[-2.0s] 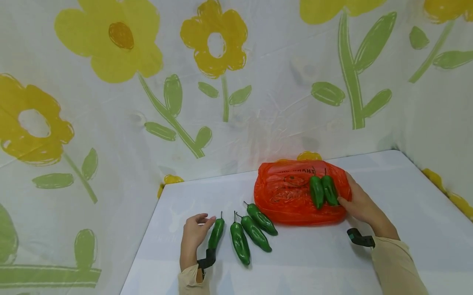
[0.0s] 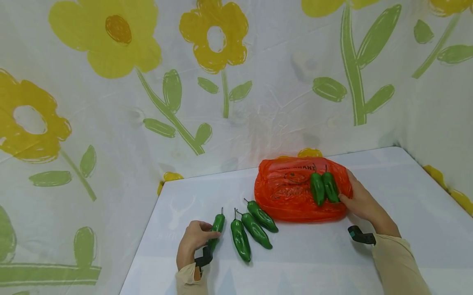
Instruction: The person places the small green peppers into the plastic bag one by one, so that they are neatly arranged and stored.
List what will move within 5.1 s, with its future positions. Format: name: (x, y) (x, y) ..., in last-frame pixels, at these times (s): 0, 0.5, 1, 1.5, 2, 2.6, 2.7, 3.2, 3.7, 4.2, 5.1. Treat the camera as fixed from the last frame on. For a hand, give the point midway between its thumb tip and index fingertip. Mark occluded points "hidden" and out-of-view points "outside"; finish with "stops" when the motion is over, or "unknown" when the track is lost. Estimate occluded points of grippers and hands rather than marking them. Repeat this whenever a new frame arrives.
slender green pepper: (216, 232) (215, 229) (219, 223) (222, 217) (231, 210) (245, 203) (247, 201) (259, 198) (275, 191) (285, 187) (297, 184)
left hand: (213, 233) (213, 229) (218, 222) (222, 216) (229, 209) (243, 202) (245, 200) (259, 197) (275, 190) (285, 184) (298, 182)

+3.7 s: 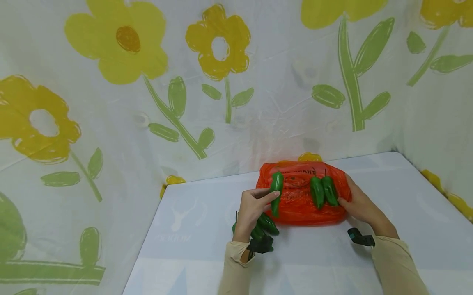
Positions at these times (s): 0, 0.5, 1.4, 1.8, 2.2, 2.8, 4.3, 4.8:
slender green pepper: (276, 193) (286, 189) (297, 187) (299, 187) (303, 187) (305, 189) (305, 193) (306, 194)
left hand: (276, 192) (286, 186) (298, 185) (300, 186) (303, 185) (305, 188) stops

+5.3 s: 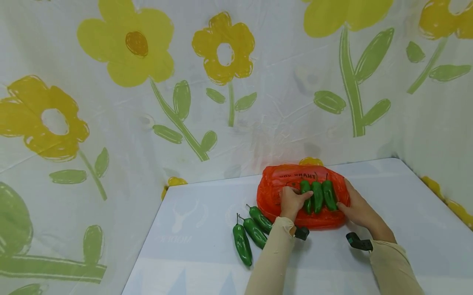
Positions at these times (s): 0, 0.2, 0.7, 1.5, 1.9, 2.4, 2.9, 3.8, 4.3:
left hand: (308, 194) (306, 190) (294, 185) (249, 192) (238, 198) (230, 204) (230, 213) (235, 228) (237, 232)

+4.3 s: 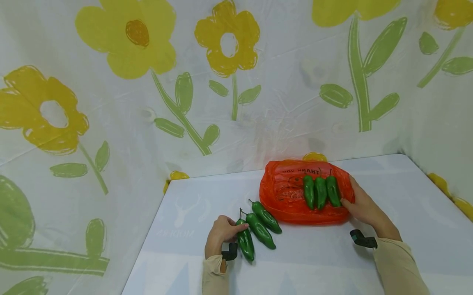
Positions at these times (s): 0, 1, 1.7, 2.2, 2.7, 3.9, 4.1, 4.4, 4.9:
plump green pepper: (245, 239) (237, 228) (239, 221) (243, 217) (249, 214) (264, 206) (267, 206) (271, 202) (280, 198)
left hand: (239, 228) (232, 215) (233, 208) (238, 203) (244, 199) (261, 190) (264, 189) (268, 186) (278, 182)

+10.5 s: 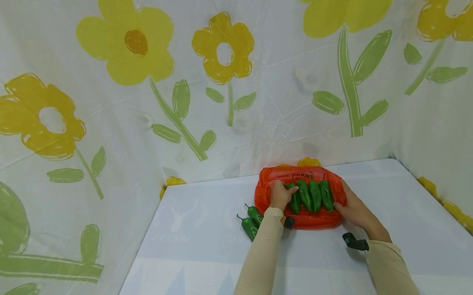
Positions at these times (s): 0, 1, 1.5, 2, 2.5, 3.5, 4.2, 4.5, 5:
left hand: (294, 186) (296, 178) (287, 176) (266, 182) (253, 190) (241, 215) (246, 225) (249, 225) (253, 229)

